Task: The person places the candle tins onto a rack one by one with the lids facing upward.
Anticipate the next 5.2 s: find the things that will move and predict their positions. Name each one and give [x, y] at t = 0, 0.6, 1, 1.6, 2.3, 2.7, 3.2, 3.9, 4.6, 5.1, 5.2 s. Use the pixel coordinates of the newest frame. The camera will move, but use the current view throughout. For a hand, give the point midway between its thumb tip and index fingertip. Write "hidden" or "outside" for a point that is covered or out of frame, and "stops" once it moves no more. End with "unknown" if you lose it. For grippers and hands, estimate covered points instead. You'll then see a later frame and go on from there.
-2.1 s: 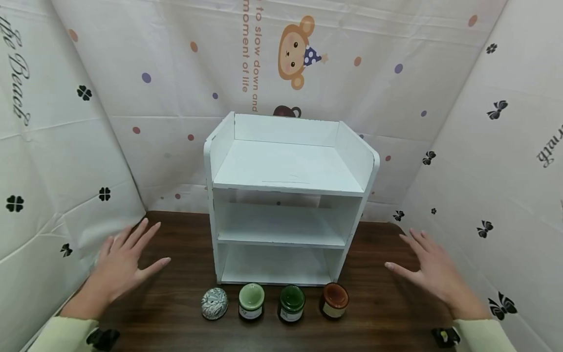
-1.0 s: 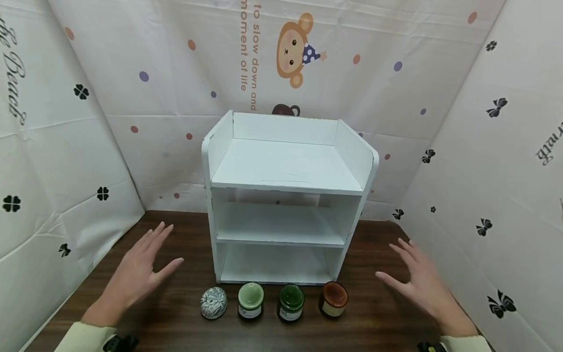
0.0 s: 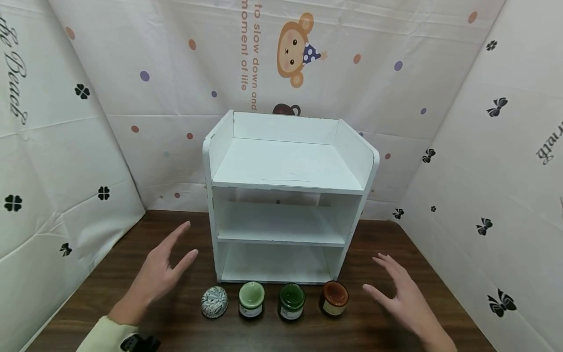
left hand: [191, 237] [200, 231] [206, 227] [213, 222] [217, 220] stops
right hand: [373, 273] [357, 283] [348, 286] [340, 289] [336, 291] [333, 292] [333, 293] stops

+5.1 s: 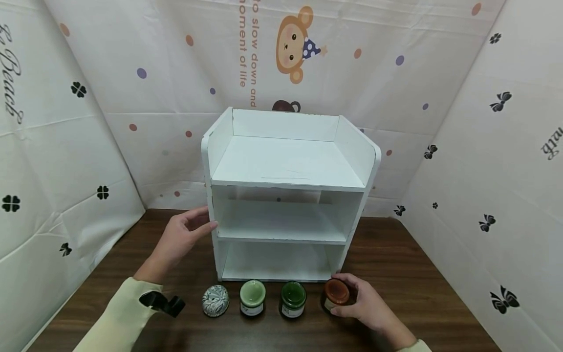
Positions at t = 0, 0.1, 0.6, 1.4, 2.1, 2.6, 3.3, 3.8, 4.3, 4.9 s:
amber glass candle jar with black lid: [335, 296] [335, 296] [335, 296] [336, 295] [337, 294] [336, 292] [336, 290] [336, 288] stops

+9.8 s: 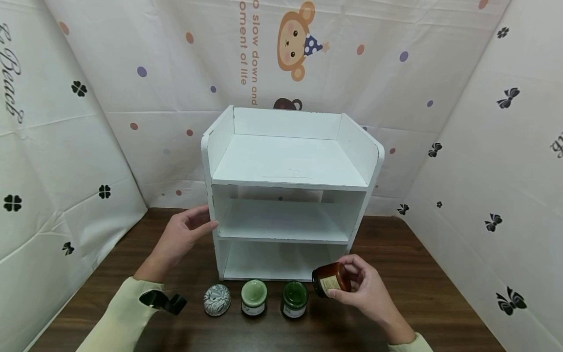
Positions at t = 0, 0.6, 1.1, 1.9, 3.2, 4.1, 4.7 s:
amber glass candle jar with black lid: [331, 280] [332, 278] [333, 276] [333, 273] [333, 271] [331, 266] [327, 264]
right hand: [337, 280] [336, 276] [336, 274] [336, 272] [332, 271] [332, 266] [329, 264]

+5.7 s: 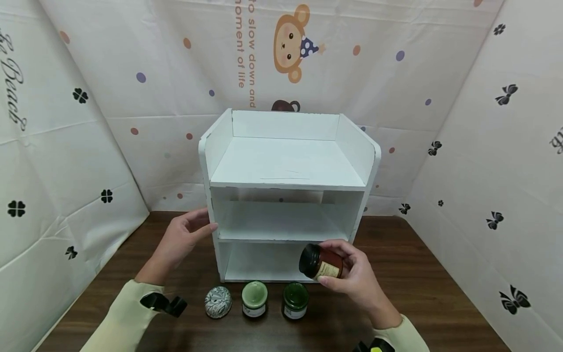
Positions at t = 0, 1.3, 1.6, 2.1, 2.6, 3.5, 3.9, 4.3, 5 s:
amber glass candle jar with black lid: [321, 263] [321, 258] [320, 257] [316, 258] [314, 259] [311, 256] stops
right hand: [322, 264] [321, 257] [319, 257] [314, 259] [312, 260] [311, 256] stops

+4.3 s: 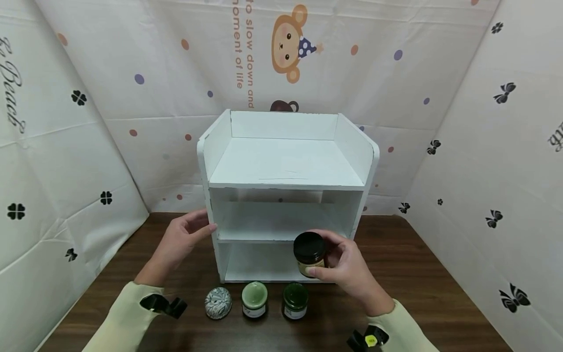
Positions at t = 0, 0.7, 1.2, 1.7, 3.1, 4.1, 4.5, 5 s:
amber glass candle jar with black lid: [311, 254] [308, 257] [307, 257] [304, 255] [297, 244] [286, 239] [284, 236] [279, 226]
right hand: [308, 254] [306, 257] [306, 257] [303, 256] [295, 243] [284, 239] [280, 234] [277, 224]

